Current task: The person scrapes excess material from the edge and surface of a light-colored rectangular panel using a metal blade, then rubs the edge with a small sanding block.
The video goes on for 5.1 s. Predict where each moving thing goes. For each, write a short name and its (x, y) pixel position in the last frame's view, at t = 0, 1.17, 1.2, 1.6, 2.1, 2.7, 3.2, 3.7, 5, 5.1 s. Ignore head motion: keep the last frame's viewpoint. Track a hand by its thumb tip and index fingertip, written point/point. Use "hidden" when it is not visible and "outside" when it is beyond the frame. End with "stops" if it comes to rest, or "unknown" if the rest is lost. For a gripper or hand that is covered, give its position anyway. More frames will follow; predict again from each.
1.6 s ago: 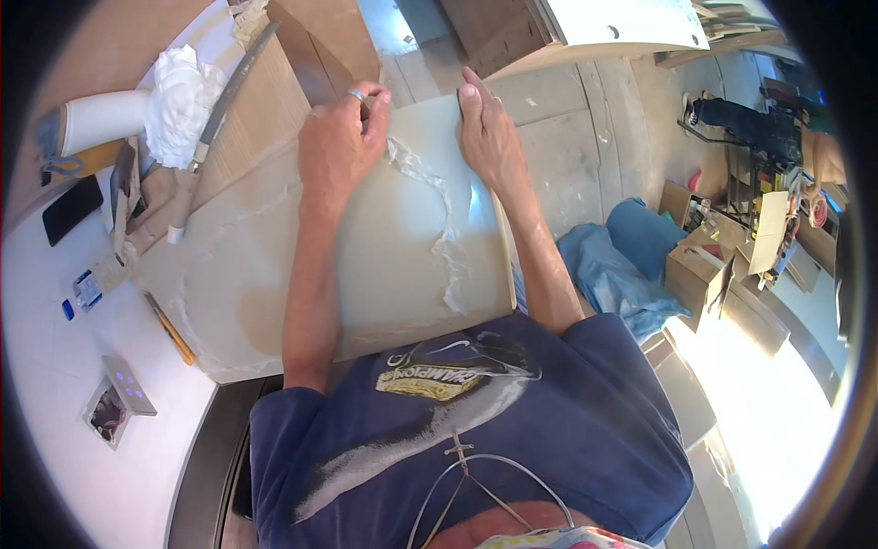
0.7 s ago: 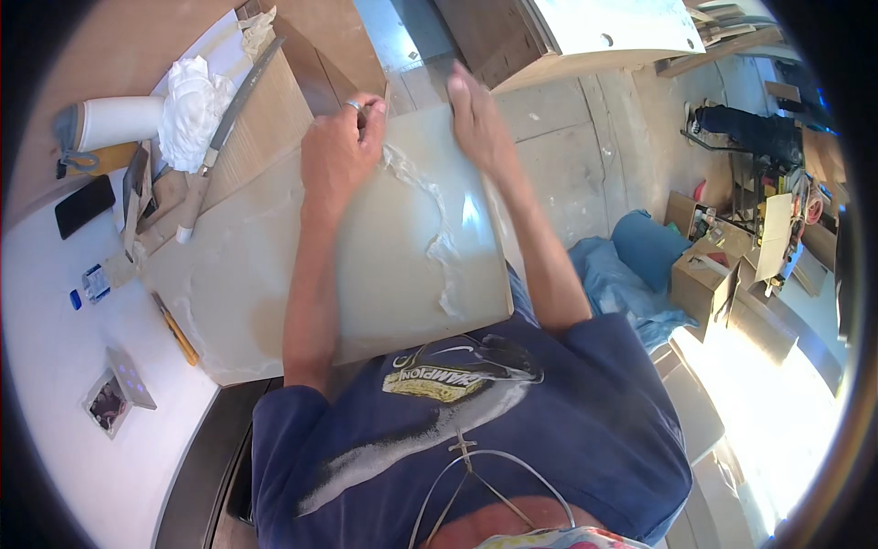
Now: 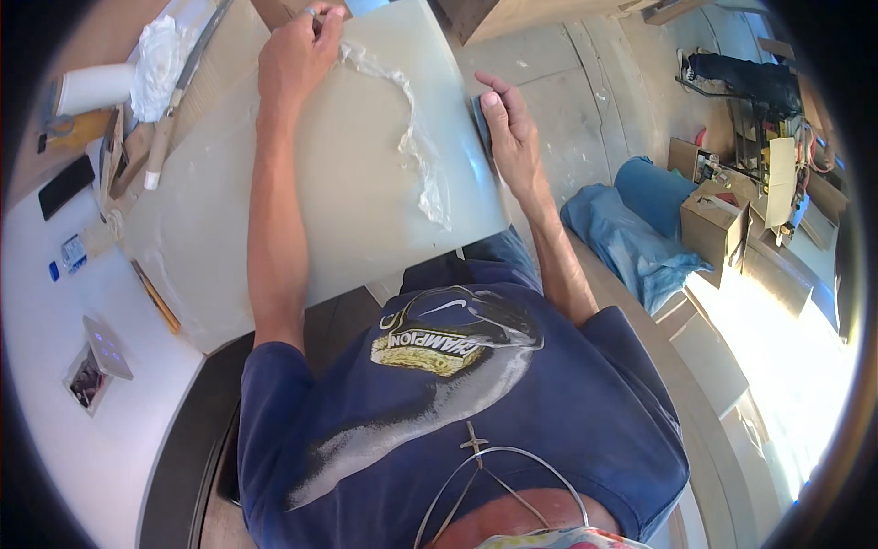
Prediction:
small dark sanding block: (481, 124) (452, 80) (454, 86) (450, 69) hidden hidden hidden (488, 127) (457, 120) (459, 116)
right hand: (487, 96)/(480, 84) (459, 65)/(451, 55) (460, 72)/(454, 58) (456, 56)/(447, 50) (453, 64)/(456, 48) (439, 39)/(444, 29) (438, 44)/(442, 37) (503, 94)/(484, 82) (461, 103)/(463, 86) (465, 100)/(464, 83)

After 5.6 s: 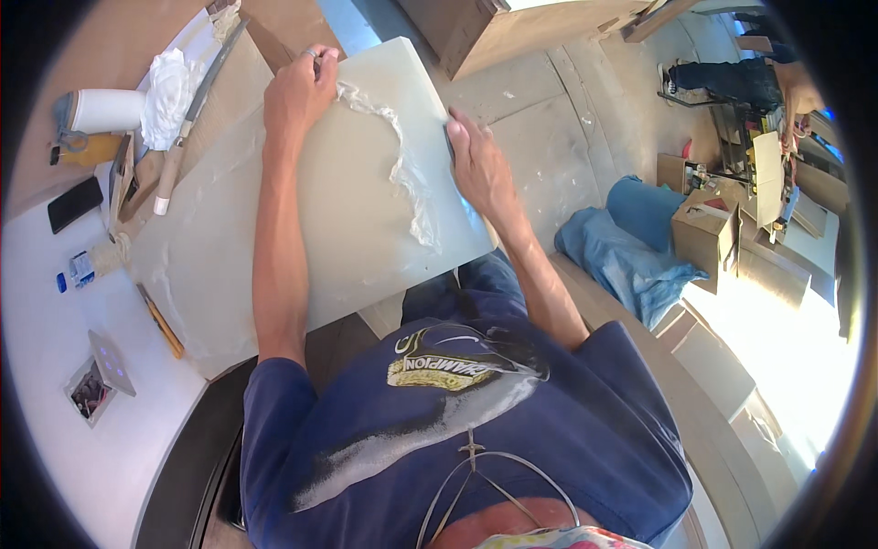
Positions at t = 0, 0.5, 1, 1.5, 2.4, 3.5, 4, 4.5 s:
small dark sanding block: (449, 137) (438, 109) (446, 122) (497, 199) hidden hidden hidden hidden
right hand: (457, 124)/(455, 114) (443, 97)/(444, 86) (448, 108)/(451, 96) (485, 188)/(488, 161) (477, 167)/(476, 144) (475, 171)/(475, 147) (488, 198)/(488, 172) (481, 182)/(482, 158)

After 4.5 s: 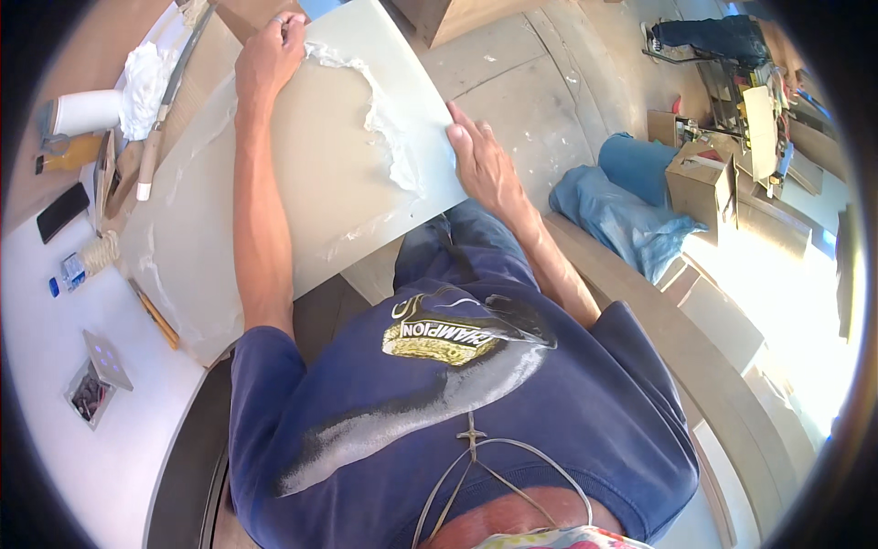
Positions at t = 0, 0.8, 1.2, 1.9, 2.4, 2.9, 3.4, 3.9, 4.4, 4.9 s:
small dark sanding block: hidden (495, 159) (491, 145) (510, 189) (492, 179) (483, 175) (477, 164) (471, 155) (488, 174) hidden
right hand: (461, 131)/(460, 110) (469, 160)/(484, 126) (458, 147)/(476, 110) (505, 170)/(502, 143) (480, 179)/(481, 155) (479, 178)/(479, 157) (477, 172)/(478, 150) (472, 168)/(472, 147) (489, 150)/(487, 128) (456, 137)/(462, 115)

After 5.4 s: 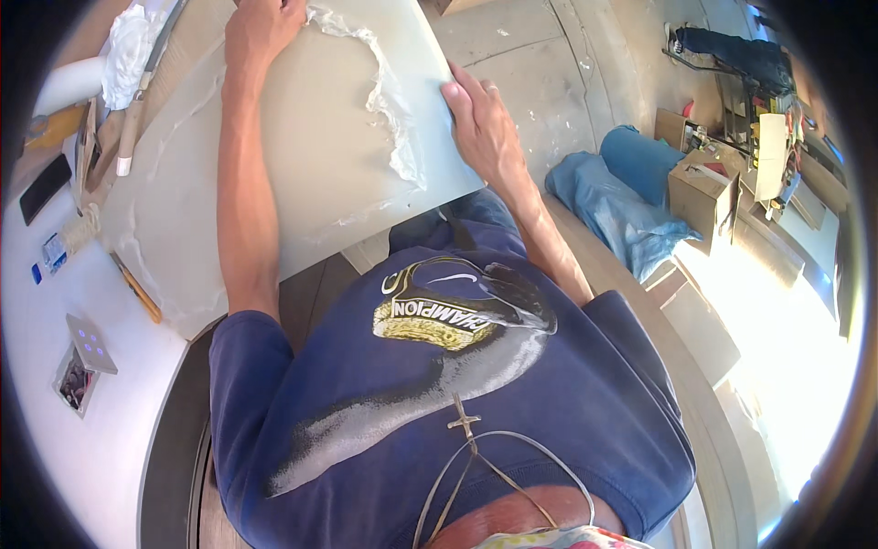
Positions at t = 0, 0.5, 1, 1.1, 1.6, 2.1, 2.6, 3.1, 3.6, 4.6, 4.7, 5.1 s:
small dark sanding block: hidden hidden (456, 81) (464, 89) (496, 123) (497, 130) (475, 145) (482, 146) (496, 149) (514, 174) (503, 185) (487, 131)
small metal blade: hidden hidden outside outside outside outside (281, 4) (283, 8) outside outside stops
right hand: (453, 91)/(455, 72) (462, 102)/(460, 84) (473, 61)/(467, 46) (532, 58)/(522, 50) (462, 123)/(482, 97) (468, 124)/(479, 99) (463, 150)/(455, 136) (470, 155)/(460, 143) (475, 151)/(463, 140) (483, 163)/(485, 159) (473, 183)/(480, 172) (453, 134)/(465, 125)

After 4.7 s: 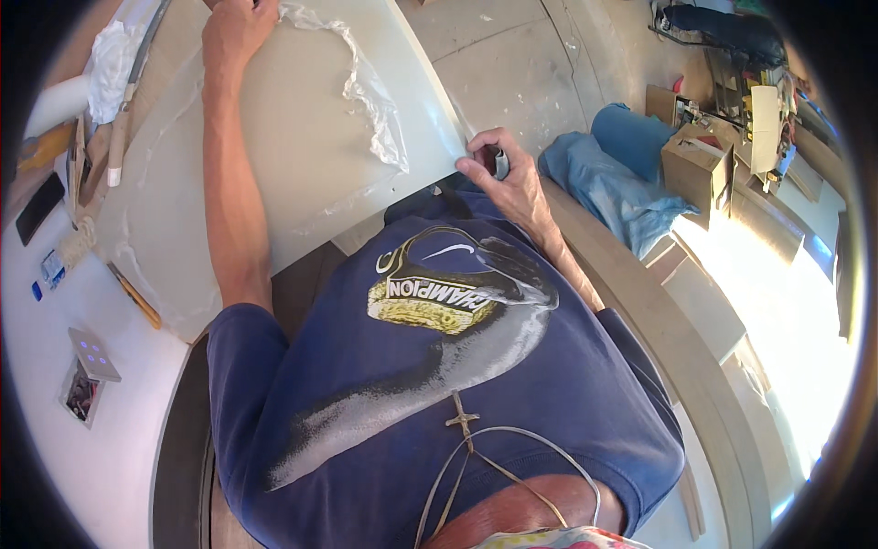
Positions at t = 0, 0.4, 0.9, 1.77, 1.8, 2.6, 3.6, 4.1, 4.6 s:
small dark sanding block: (497, 162) (477, 108) (471, 122) (462, 111) (463, 112) (475, 111) (486, 54) (451, 56) (489, 61)
right hand: (466, 162)/(472, 150) (442, 113)/(454, 104) (462, 125)/(461, 111) (452, 112)/(461, 96) (452, 113)/(461, 98) (439, 114)/(463, 91) (457, 47)/(462, 36) (432, 57)/(437, 33) (462, 54)/(463, 46)

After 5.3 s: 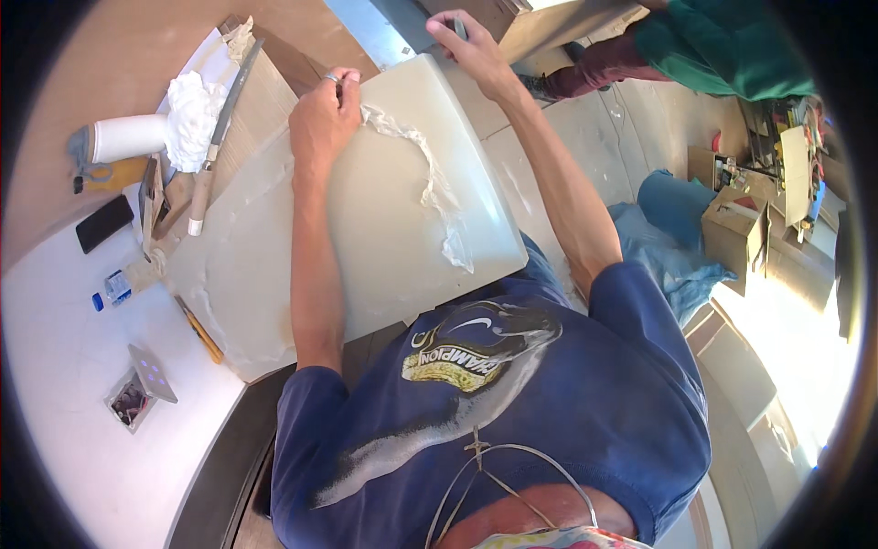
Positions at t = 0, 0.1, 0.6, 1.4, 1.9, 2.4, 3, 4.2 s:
small dark sanding block: (460, 29) (464, 41) (469, 39) (449, 93) (465, 105) (488, 87) (546, 138) (513, 262)
small metal blade: (339, 92) (342, 94) (341, 109) (349, 133) (349, 137) (343, 124) (341, 105) (464, 138)
left hand: (352, 75)/(353, 75) (354, 76)/(354, 78) (354, 89)/(357, 90) (363, 109)/(363, 105) (365, 114)/(366, 107) (359, 103)/(362, 101) (354, 88)/(352, 89) (498, 148)/(478, 141)
right hand: (431, 28)/(433, 28) (436, 39)/(426, 36) (459, 48)/(440, 34) (479, 95)/(412, 83) (485, 94)/(433, 81) (500, 103)/(451, 76) (548, 144)/(548, 133) (499, 267)/(535, 248)

